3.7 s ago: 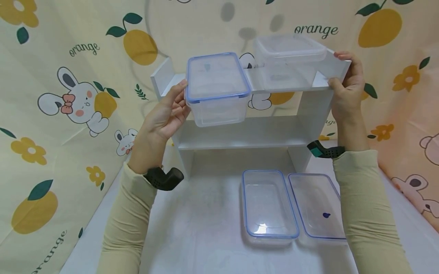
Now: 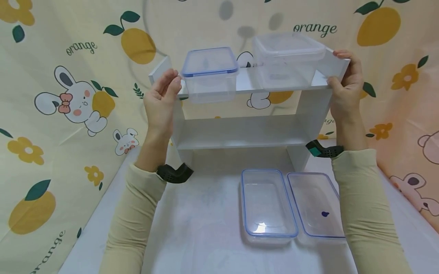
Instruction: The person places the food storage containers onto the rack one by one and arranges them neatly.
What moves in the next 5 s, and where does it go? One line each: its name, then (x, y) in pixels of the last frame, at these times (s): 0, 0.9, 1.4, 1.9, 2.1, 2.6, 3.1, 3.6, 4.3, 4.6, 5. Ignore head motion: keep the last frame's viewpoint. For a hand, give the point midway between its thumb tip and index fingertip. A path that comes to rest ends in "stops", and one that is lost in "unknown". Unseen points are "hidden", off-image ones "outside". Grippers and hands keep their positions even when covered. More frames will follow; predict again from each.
left hand: (181, 75) (199, 80) (201, 78) (201, 75) (201, 74) (200, 75) (198, 86) (204, 105) (213, 126) (218, 138) (222, 151)

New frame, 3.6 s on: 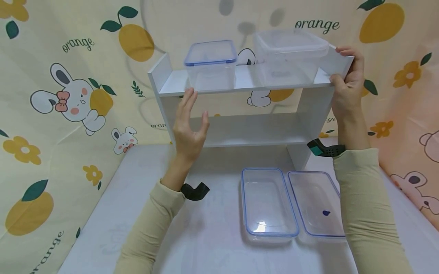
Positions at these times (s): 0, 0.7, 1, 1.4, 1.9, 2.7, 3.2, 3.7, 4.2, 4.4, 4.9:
left hand: (205, 103) (213, 125) (218, 137) (222, 150) (231, 165) (238, 178) (242, 186) (249, 197) (251, 204) (252, 206) (254, 208)

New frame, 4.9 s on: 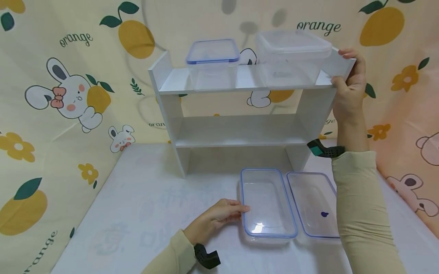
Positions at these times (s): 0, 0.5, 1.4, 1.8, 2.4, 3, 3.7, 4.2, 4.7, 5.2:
large rectangular clear container with blue-rimmed lid: (268, 205) (265, 204) (262, 198) (262, 197) (260, 192) (263, 191) (262, 180) (262, 173) (261, 161) (259, 154)
left hand: (253, 209) (250, 206) (246, 197) (245, 196) (241, 192) (243, 193) (241, 182) (241, 174) (237, 164) (236, 158)

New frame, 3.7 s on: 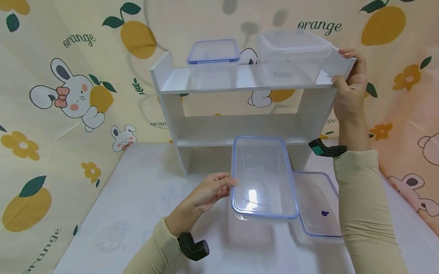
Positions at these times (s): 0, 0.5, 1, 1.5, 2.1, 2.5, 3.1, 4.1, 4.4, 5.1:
large rectangular clear container with blue-rimmed lid: (263, 179) (263, 172) (261, 159) (259, 153) (258, 150) (258, 148) (258, 148) (261, 142) (262, 140) (267, 134)
left hand: (242, 181) (241, 173) (238, 163) (237, 157) (237, 154) (237, 152) (237, 152) (238, 143) (240, 141) (245, 140)

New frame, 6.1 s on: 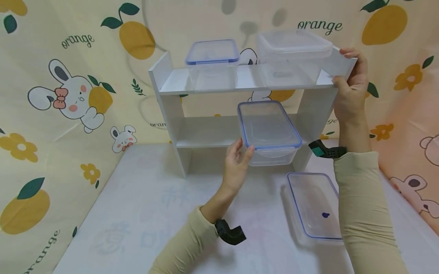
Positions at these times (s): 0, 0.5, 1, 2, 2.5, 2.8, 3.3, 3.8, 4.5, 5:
large rectangular clear container with blue-rimmed lid: (269, 132) (272, 131) (277, 128) (282, 124) stops
left hand: (252, 143) (257, 142) (261, 138) (265, 137) (273, 171) (283, 192) (287, 202) (298, 208) (304, 212) (300, 214)

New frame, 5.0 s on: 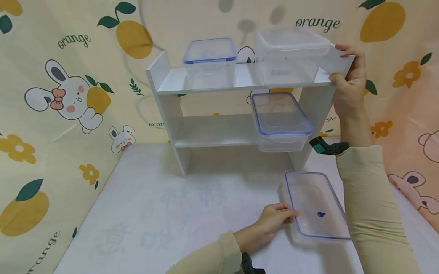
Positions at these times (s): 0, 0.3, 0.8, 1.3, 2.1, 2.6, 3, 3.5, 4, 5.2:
rectangular clear container with blue valve on lid: (315, 207) (309, 206) (301, 205) (290, 205) (274, 203) (265, 201) (258, 198) (247, 193) (241, 189) (234, 182)
left hand: (299, 212) (293, 211) (285, 209) (275, 207) (259, 206) (250, 204) (243, 201) (233, 198) (226, 195) (217, 188)

